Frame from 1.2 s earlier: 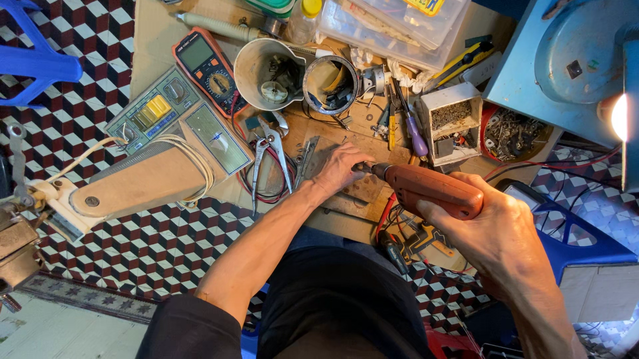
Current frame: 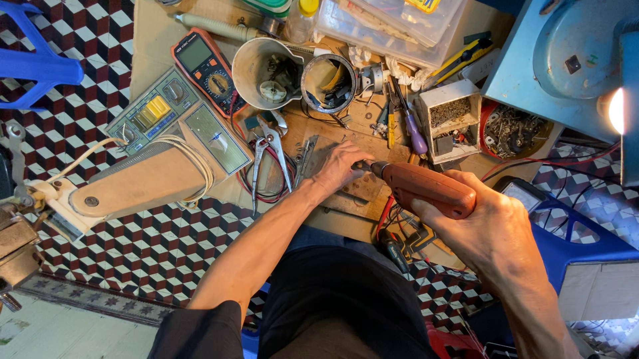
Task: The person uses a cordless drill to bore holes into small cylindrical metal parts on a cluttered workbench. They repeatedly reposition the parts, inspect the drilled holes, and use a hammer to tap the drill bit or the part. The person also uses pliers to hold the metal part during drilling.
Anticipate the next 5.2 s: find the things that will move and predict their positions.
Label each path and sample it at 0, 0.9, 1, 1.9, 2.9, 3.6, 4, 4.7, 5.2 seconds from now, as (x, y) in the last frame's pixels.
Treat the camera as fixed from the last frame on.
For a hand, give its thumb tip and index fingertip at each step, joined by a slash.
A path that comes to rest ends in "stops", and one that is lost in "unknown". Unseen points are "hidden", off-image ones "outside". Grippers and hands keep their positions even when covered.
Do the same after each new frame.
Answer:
orange electric drill: (424, 188) (422, 189) (423, 190) (425, 189) (428, 187) (452, 214) (488, 220) (445, 183) (430, 184)
small cylindrical metal part: (359, 166) (360, 165) (360, 165) (360, 164) (359, 163) (364, 160) (372, 153) (392, 137) (396, 132)
left hand: (361, 175)/(372, 159) (360, 173)/(372, 158) (360, 173)/(372, 158) (361, 173)/(372, 158) (360, 172)/(371, 157) (359, 168)/(368, 152) (380, 161)/(377, 141) (394, 145)/(390, 127) (398, 140)/(396, 120)
right hand: (415, 207)/(444, 181) (414, 208)/(440, 179) (414, 209)/(441, 179) (415, 204)/(441, 180) (418, 205)/(445, 181) (449, 235)/(473, 209) (498, 239)/(499, 224) (454, 187)/(437, 179) (443, 182)/(426, 179)

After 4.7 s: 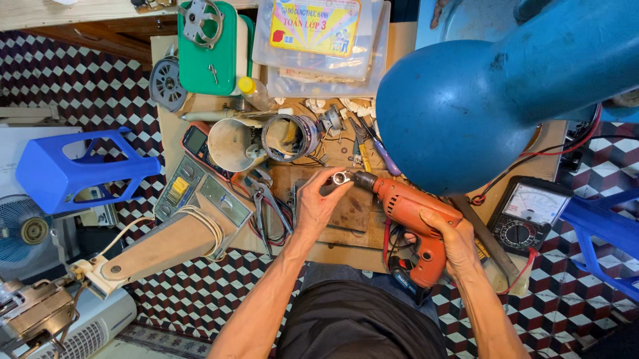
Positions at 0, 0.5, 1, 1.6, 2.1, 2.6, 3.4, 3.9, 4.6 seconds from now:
orange electric drill: (415, 210) (413, 212) (412, 208) (414, 206) (427, 210) (435, 208) (418, 223) (427, 261) (427, 261)
small cylindrical metal part: (336, 181) (338, 175) (315, 183) (324, 200) (321, 214) (321, 214) (321, 214) (321, 214) hidden
left hand: (348, 185)/(342, 169) (351, 180)/(344, 162) (327, 186)/(317, 180) (335, 210)/(322, 199) (322, 212)/(305, 197) (330, 231)/(273, 184) (291, 204)/(328, 194) (312, 326)/(339, 247) (287, 324)/(280, 270)
right hand: (425, 213)/(418, 206) (426, 208)/(417, 206) (430, 203)/(422, 203) (436, 207)/(428, 207) (448, 230)/(449, 228) (440, 243)/(467, 234) (421, 259)/(431, 254) (383, 236)/(356, 219) (314, 334)/(321, 284)

